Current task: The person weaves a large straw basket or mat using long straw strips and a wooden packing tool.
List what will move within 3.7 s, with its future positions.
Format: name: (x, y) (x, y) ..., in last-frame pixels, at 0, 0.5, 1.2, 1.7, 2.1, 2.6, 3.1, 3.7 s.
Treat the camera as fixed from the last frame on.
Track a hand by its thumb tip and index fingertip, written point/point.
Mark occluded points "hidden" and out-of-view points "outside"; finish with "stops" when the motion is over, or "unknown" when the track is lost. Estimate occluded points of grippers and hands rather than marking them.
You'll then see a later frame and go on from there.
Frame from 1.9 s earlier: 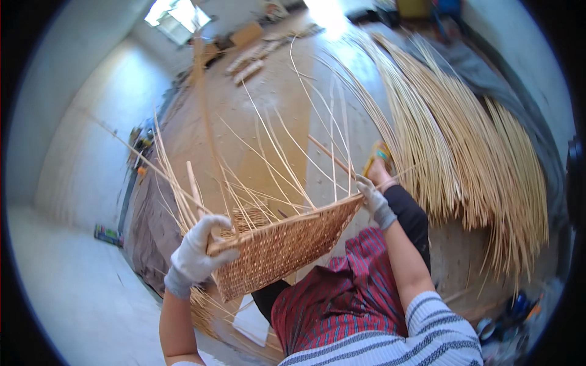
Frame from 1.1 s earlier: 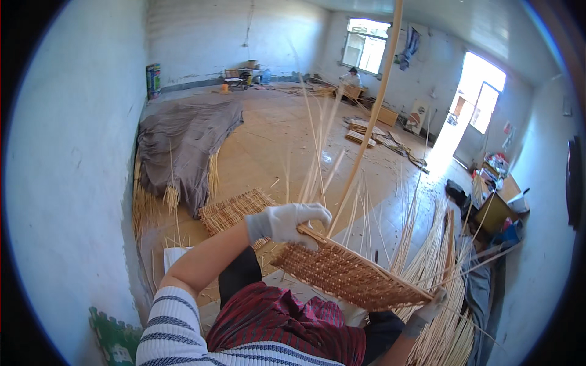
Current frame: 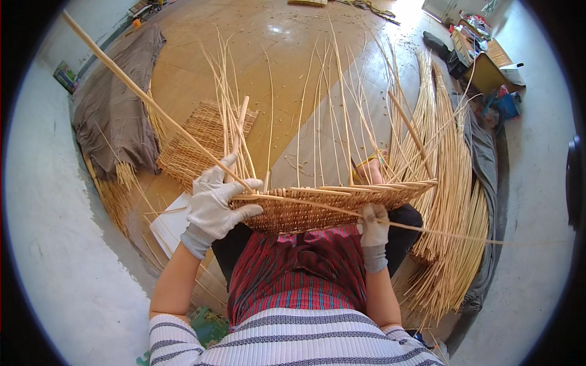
partly woven straw basket: (316, 207) (320, 208) (321, 211) (321, 208) (326, 211) (334, 205) (325, 208) (323, 194)
left hand: (261, 210)/(254, 187) (286, 204)/(265, 189) (283, 203)/(273, 170) (275, 205)/(276, 176) (299, 206)/(284, 185) (309, 201)/(284, 188) (302, 207)/(302, 167) (272, 149)/(273, 136)
right hand: (368, 206)/(368, 210) (379, 195)/(375, 201) (247, 105)/(259, 113) (385, 183)/(379, 159) (380, 197)/(371, 193) (363, 237)/(352, 231) (279, 138)/(291, 142) (288, 193)/(294, 180)

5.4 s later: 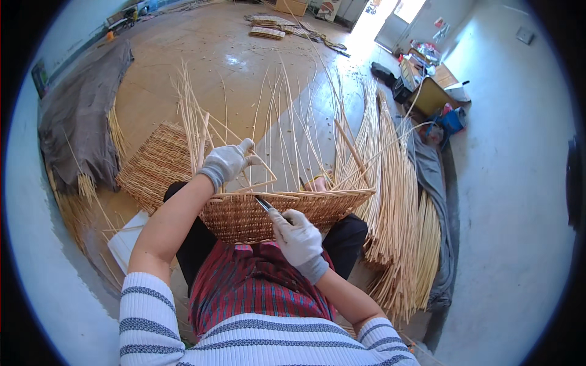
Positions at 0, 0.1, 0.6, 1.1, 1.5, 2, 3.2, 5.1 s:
small metal cutting tool: (267, 207) (268, 202) (272, 207) (290, 207) (302, 202) (278, 194) hidden hidden
left hand: (260, 159)/(246, 147) (261, 155)/(248, 144) (264, 156)/(253, 142) (258, 153)/(245, 142) (254, 153)/(247, 139) (247, 152)/(242, 142) (255, 155)/(244, 144) (255, 169)/(246, 157)
right hand: (278, 227)/(273, 211) (278, 219)/(277, 204) (274, 212)/(272, 203) (302, 231)/(298, 216) (302, 216)/(298, 205) (274, 206)/(275, 189) (257, 200)/(265, 193) (271, 207)/(273, 201)

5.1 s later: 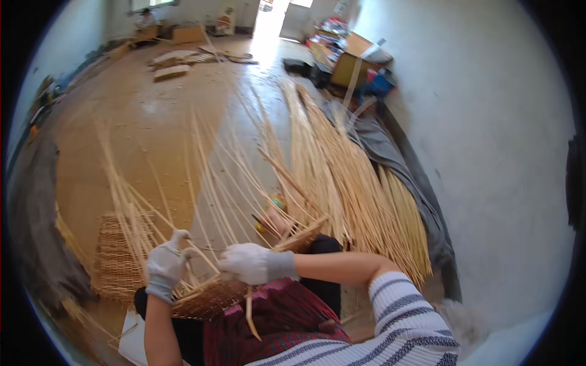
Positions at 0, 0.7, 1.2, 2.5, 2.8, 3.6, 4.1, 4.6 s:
partly woven straw basket: (240, 282) (238, 280) (239, 282) (253, 276) (251, 275) (245, 278) (249, 278) (244, 283)
wooden-handled packing tool: (328, 327) (328, 327) (328, 327) (328, 327) (325, 331) (378, 223) (244, 255) (230, 281)
left hand: (199, 250)/(185, 239) (207, 252)/(189, 238) (225, 256)/(210, 242) (212, 263)/(197, 252) (211, 262)/(195, 249) (213, 256)/(197, 245) (217, 254)/(201, 241) (217, 255)/(197, 247)
right hand: (231, 279)/(231, 271) (234, 266)/(248, 266) (233, 270)/(243, 270) (226, 267)/(224, 259) (320, 334)/(318, 325) (372, 259)/(357, 250) (256, 262)/(255, 250) (246, 270)/(239, 264)

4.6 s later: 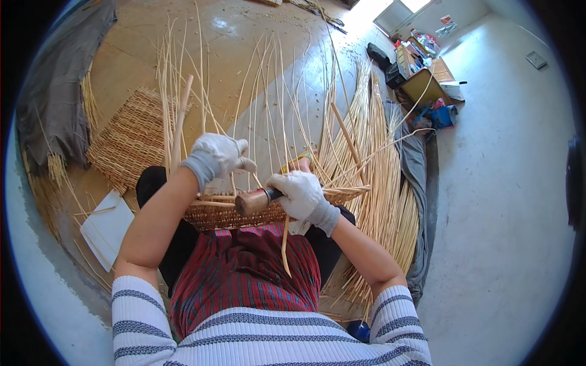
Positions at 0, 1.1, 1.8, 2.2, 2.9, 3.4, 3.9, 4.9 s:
partly woven straw basket: (266, 209) (274, 206) (264, 209) (265, 204) (259, 204) (255, 203) (251, 205) (263, 202)
wooden-handled packing tool: (260, 199) (392, 244) (301, 265) (253, 229) (269, 209) (263, 230) (251, 237) (224, 202)
left hand: (253, 169)/(234, 153) (261, 165)/(240, 148) (257, 173)/(236, 157) (240, 187)/(242, 161) (239, 208)/(255, 193) (239, 188)/(248, 179) (242, 186)/(249, 176) (226, 136)/(216, 133)
right hand: (276, 196)/(273, 187) (321, 238)/(324, 231) (286, 239)/(267, 233) (254, 211)/(242, 189) (254, 208)/(249, 187) (254, 203)/(253, 193) (252, 213)/(246, 198) (280, 221)/(278, 218)

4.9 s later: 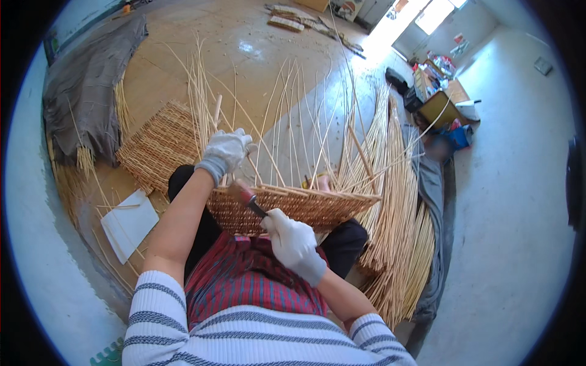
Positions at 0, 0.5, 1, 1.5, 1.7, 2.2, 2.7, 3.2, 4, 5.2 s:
partly woven straw basket: (284, 209) (290, 209) (285, 212) (290, 214) (284, 214) (278, 216) (286, 212) (292, 214) (281, 214) (276, 217)
wooden-handled packing tool: (249, 199) (497, 190) (270, 195) (311, 205) (293, 232) (279, 232) (283, 221) (323, 237) (320, 224) (360, 178)
left hand: (254, 145)/(245, 142) (255, 144)/(250, 141) (256, 151)/(249, 149) (279, 210)/(268, 199) (271, 223)/(260, 210) (263, 224)/(256, 214) (266, 210)/(265, 198) (328, 209)/(340, 208) (266, 152)/(258, 147) (272, 148)/(266, 141)
right hand: (298, 223)/(296, 220) (333, 213)/(334, 204) (304, 216)/(302, 208) (317, 211)/(320, 201) (297, 223)/(303, 208) (288, 224)/(292, 204) (298, 222)/(299, 202) (323, 225)/(333, 213) (321, 216)/(326, 206) (360, 214)/(360, 207)

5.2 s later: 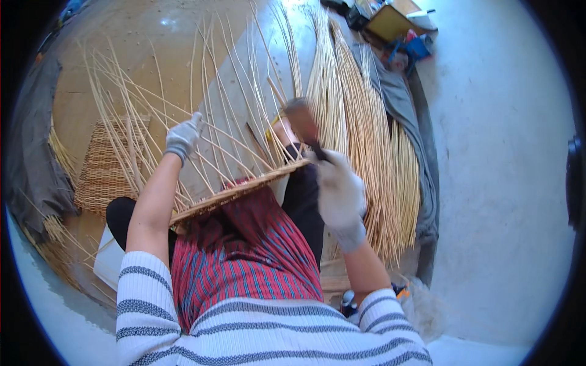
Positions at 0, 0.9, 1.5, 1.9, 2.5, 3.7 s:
wooden-handled packing tool: (306, 130) (227, 194) (393, 275) (334, 267) (192, 186) (258, 219)
left hand: (207, 122)/(201, 117) (216, 120)/(210, 113) (186, 153)/(174, 155) (186, 152)/(176, 153) (183, 150)/(179, 144) (179, 216)/(174, 201)
right hand: (318, 174)/(316, 165) (258, 213)/(261, 210) (283, 229)/(279, 232) (248, 237)/(253, 234) (221, 209)/(221, 206) (234, 194)/(232, 181)

